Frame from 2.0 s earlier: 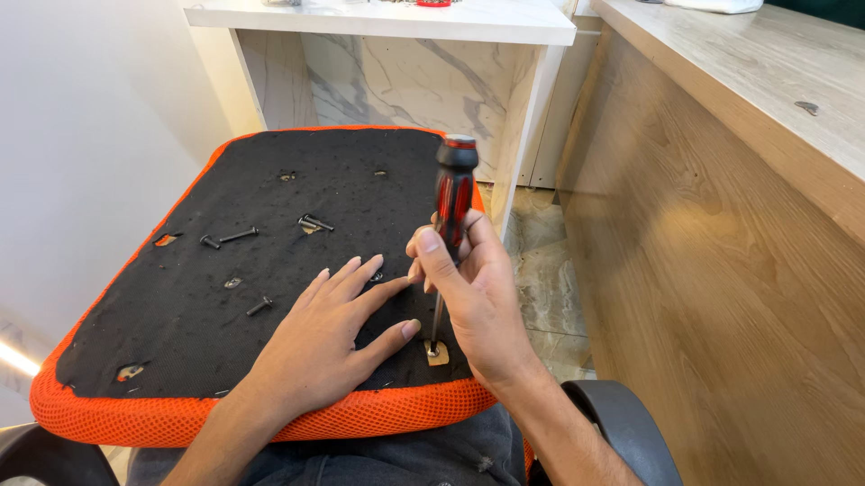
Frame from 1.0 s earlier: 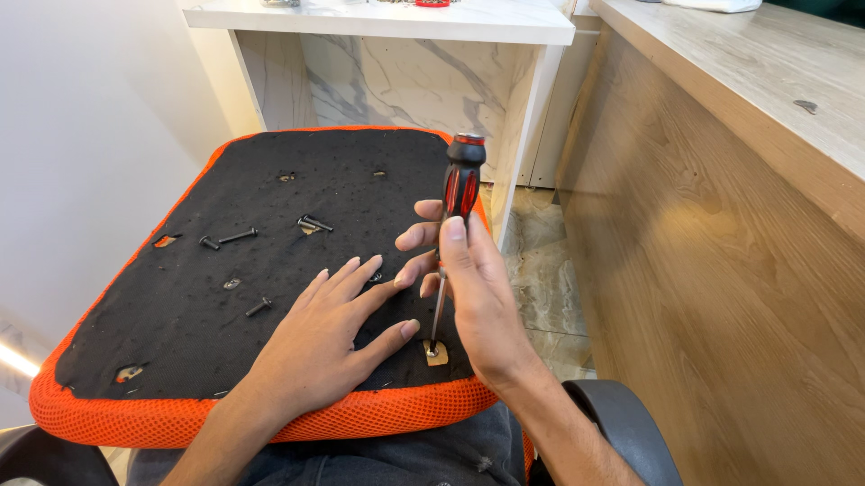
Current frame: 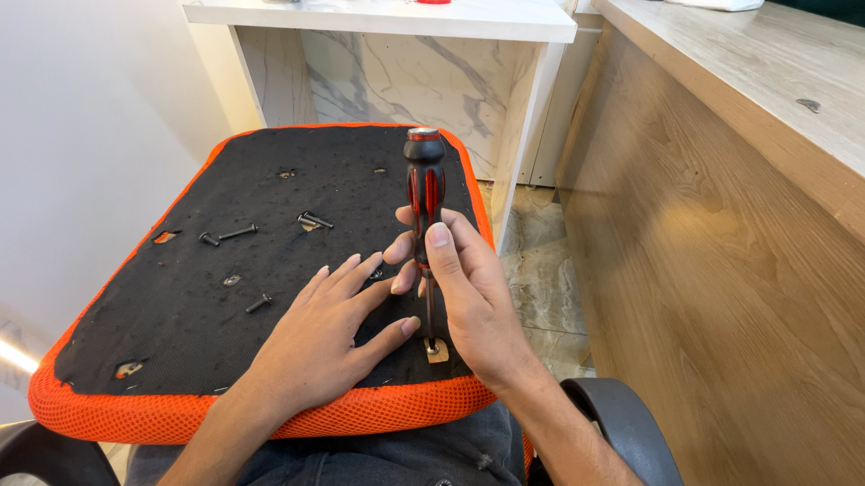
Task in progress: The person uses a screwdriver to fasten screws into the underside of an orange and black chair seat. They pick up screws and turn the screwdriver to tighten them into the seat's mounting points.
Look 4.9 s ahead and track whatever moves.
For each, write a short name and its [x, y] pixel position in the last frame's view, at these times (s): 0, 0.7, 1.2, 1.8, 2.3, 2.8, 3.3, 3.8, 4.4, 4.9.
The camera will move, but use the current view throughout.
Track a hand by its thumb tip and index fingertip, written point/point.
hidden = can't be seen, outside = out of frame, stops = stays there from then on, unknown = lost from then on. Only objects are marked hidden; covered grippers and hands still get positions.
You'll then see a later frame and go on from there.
red and black screwdriver: [427, 227] [459, 226] [440, 225] [423, 234] [462, 233] [449, 225] [442, 227] [439, 228] [443, 229] [446, 226]
right hand: [435, 230]/[401, 220] [450, 223]/[419, 220] [459, 220]/[416, 206] [412, 240]/[418, 222] [434, 230]/[422, 218] [455, 224]/[419, 214] [450, 226]/[412, 213] [435, 226]/[411, 218] [436, 230]/[408, 232] [468, 223]/[414, 225]

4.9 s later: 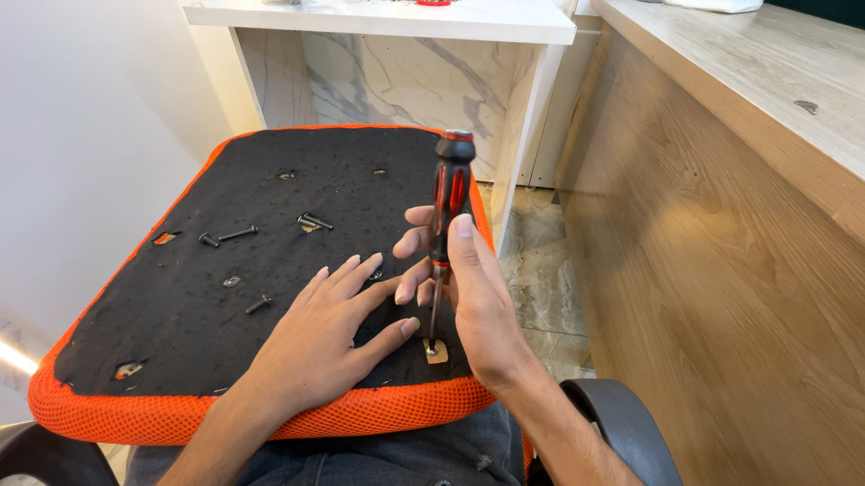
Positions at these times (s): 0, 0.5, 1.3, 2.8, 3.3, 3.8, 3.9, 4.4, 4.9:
red and black screwdriver: [446, 227] [442, 229] [435, 218] [417, 233] [428, 233] [415, 231] [411, 230] [404, 227] [395, 228]
orange and black chair seat: [295, 267] [293, 269] [292, 270] [321, 258] [329, 260] [335, 261] [332, 261] [307, 262] [307, 262]
black screw: [431, 348] [431, 350] [434, 367] stops
left hand: [408, 330]/[399, 282] [409, 330]/[402, 279] [396, 307]/[395, 266] [190, 259]/[141, 239] [194, 270]/[151, 248] [203, 277]/[151, 248] [201, 273]/[148, 247] [271, 314]/[284, 257] [287, 324]/[295, 300]
right hand: [467, 224]/[414, 226] [452, 224]/[410, 223] [433, 227]/[416, 256] [405, 240]/[409, 278] [414, 235]/[414, 272] [399, 236]/[401, 272] [395, 235]/[399, 273] [392, 234]/[386, 272] [384, 234]/[379, 273]

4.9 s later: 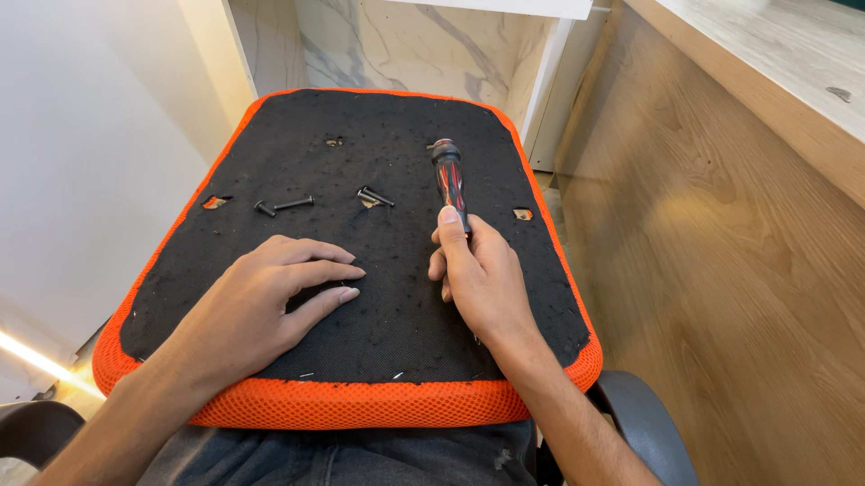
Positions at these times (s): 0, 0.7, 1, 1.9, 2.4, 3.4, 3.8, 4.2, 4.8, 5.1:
red and black screwdriver: [454, 203] [457, 201] [364, 181] [254, 167] [274, 160] [281, 165] [281, 164] [279, 163] [258, 160] [269, 175]
black screw: hidden [277, 250] [233, 253] [217, 288] [208, 307] [230, 317] [231, 311] [224, 308] [196, 342] [206, 327]
left hand: [349, 298]/[353, 274] [283, 254]/[308, 242] [234, 252]/[258, 243] [171, 289]/[181, 282] [218, 319]/[219, 297] [243, 331]/[222, 315] [240, 324]/[225, 304] [224, 318]/[215, 313] [221, 355]/[214, 333] [224, 341]/[211, 324]
right hand: [446, 208]/[433, 248] [447, 205]/[434, 241] [355, 185]/[341, 222] [250, 164]/[225, 198] [270, 160]/[241, 199] [274, 160]/[249, 200] [271, 161]/[248, 200] [271, 160]/[245, 200] [243, 159]/[223, 187] [254, 186]/[214, 193]

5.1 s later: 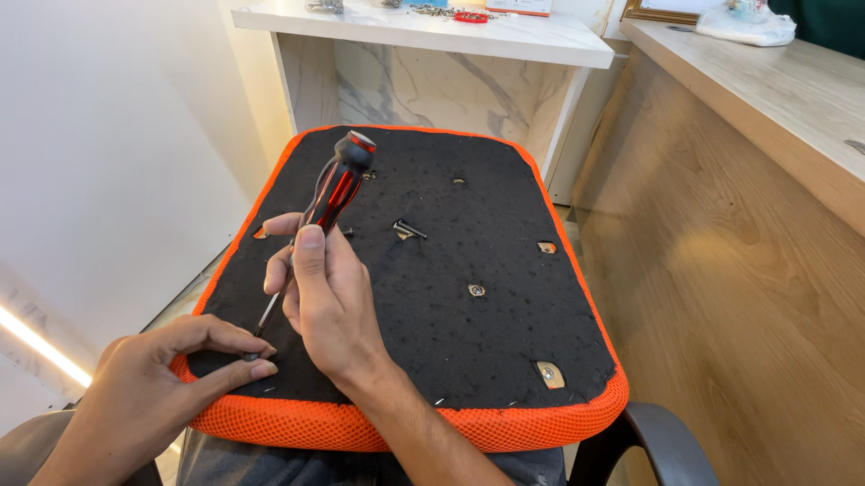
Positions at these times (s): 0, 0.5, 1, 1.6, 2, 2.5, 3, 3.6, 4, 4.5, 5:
red and black screwdriver: [322, 216] [351, 222] [378, 226] [309, 234] [300, 238] [306, 237] [290, 234] [267, 245] [268, 252] [259, 238] [229, 247]
left hand: [263, 370]/[251, 353] [244, 372]/[241, 351] [260, 372]/[259, 349] [252, 376]/[259, 355] [253, 375]/[258, 350] [262, 362]/[252, 357] [254, 365]/[246, 354] [261, 368]/[245, 355] [260, 369]/[256, 346] [263, 366]/[264, 341] [269, 371]/[260, 338]
right hand: [310, 227]/[270, 232] [342, 228]/[304, 235] [374, 222]/[330, 235] [286, 247]/[266, 252] [272, 256]/[257, 254] [290, 248]/[261, 246] [262, 244]/[257, 246] [256, 264]/[231, 268] [243, 268]/[237, 265] [252, 255]/[231, 248] [210, 261]/[204, 247]

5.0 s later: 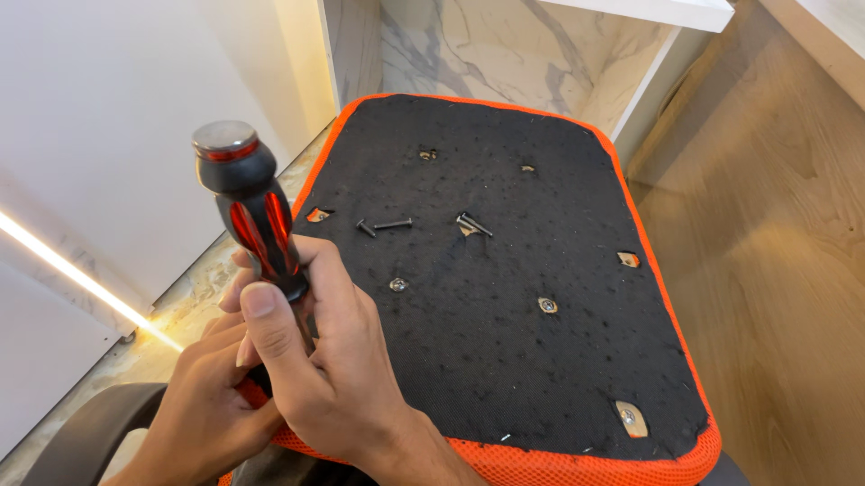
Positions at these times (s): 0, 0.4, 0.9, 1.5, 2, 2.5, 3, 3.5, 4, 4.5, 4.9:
red and black screwdriver: [281, 267] [263, 232] [282, 237] [253, 262] [260, 220] [254, 203] [226, 181] [215, 147] [266, 196] [279, 207] [242, 202]
left hand: [312, 379]/[304, 342] [324, 386]/[324, 345] [345, 388]/[328, 365] [348, 399]/[333, 371] [334, 387]/[324, 336] [316, 355]/[312, 316] [303, 328]/[304, 296] [277, 302]/[292, 288] [310, 349]/[303, 320] [302, 362]/[296, 330] [291, 361]/[277, 350]
right hand: [262, 292]/[252, 261] [249, 232]/[248, 181] [240, 238]/[261, 73] [219, 271]/[207, 75] [238, 255]/[211, 96] [239, 241]/[192, 87] [220, 231]/[180, 95] [212, 185]/[183, 64] [283, 167]/[247, 182] [286, 210]/[252, 203] [253, 183]/[203, 193]

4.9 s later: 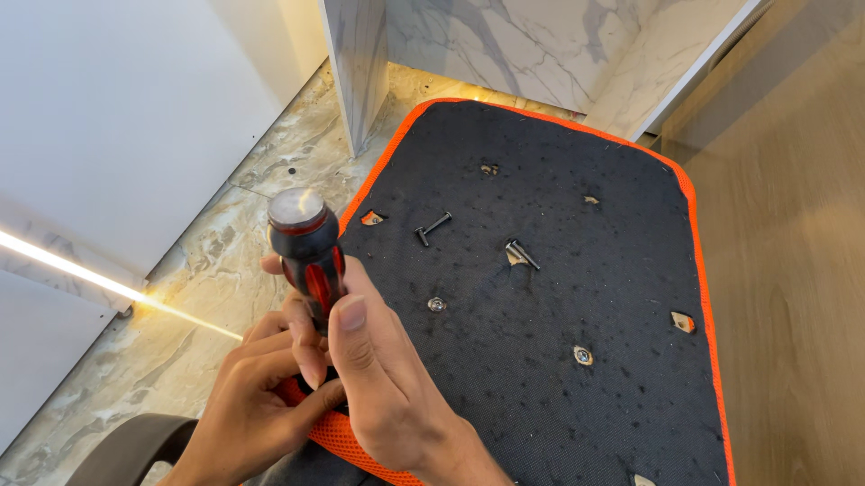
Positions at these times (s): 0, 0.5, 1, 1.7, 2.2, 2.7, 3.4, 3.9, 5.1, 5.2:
red and black screwdriver: [324, 300] [327, 305] [336, 308] [338, 313] [346, 314] [358, 324] [355, 312] [347, 301] [350, 325] [347, 306]
left hand: [345, 386]/[331, 374] [340, 394]/[336, 373] [354, 403]/[333, 383] [352, 394]/[345, 377] [355, 405]/[349, 386] [353, 400]/[347, 371] [360, 394]/[349, 362] [356, 398]/[355, 363] [356, 406]/[361, 354] [359, 401]/[363, 352]
right hand: [345, 301]/[275, 274] [314, 321]/[288, 293] [367, 290]/[290, 307] [352, 323]/[303, 308] [364, 317]/[299, 302] [389, 312]/[305, 293] [343, 318]/[305, 282] [365, 306]/[301, 278] [326, 333]/[308, 299] [363, 316]/[305, 293]

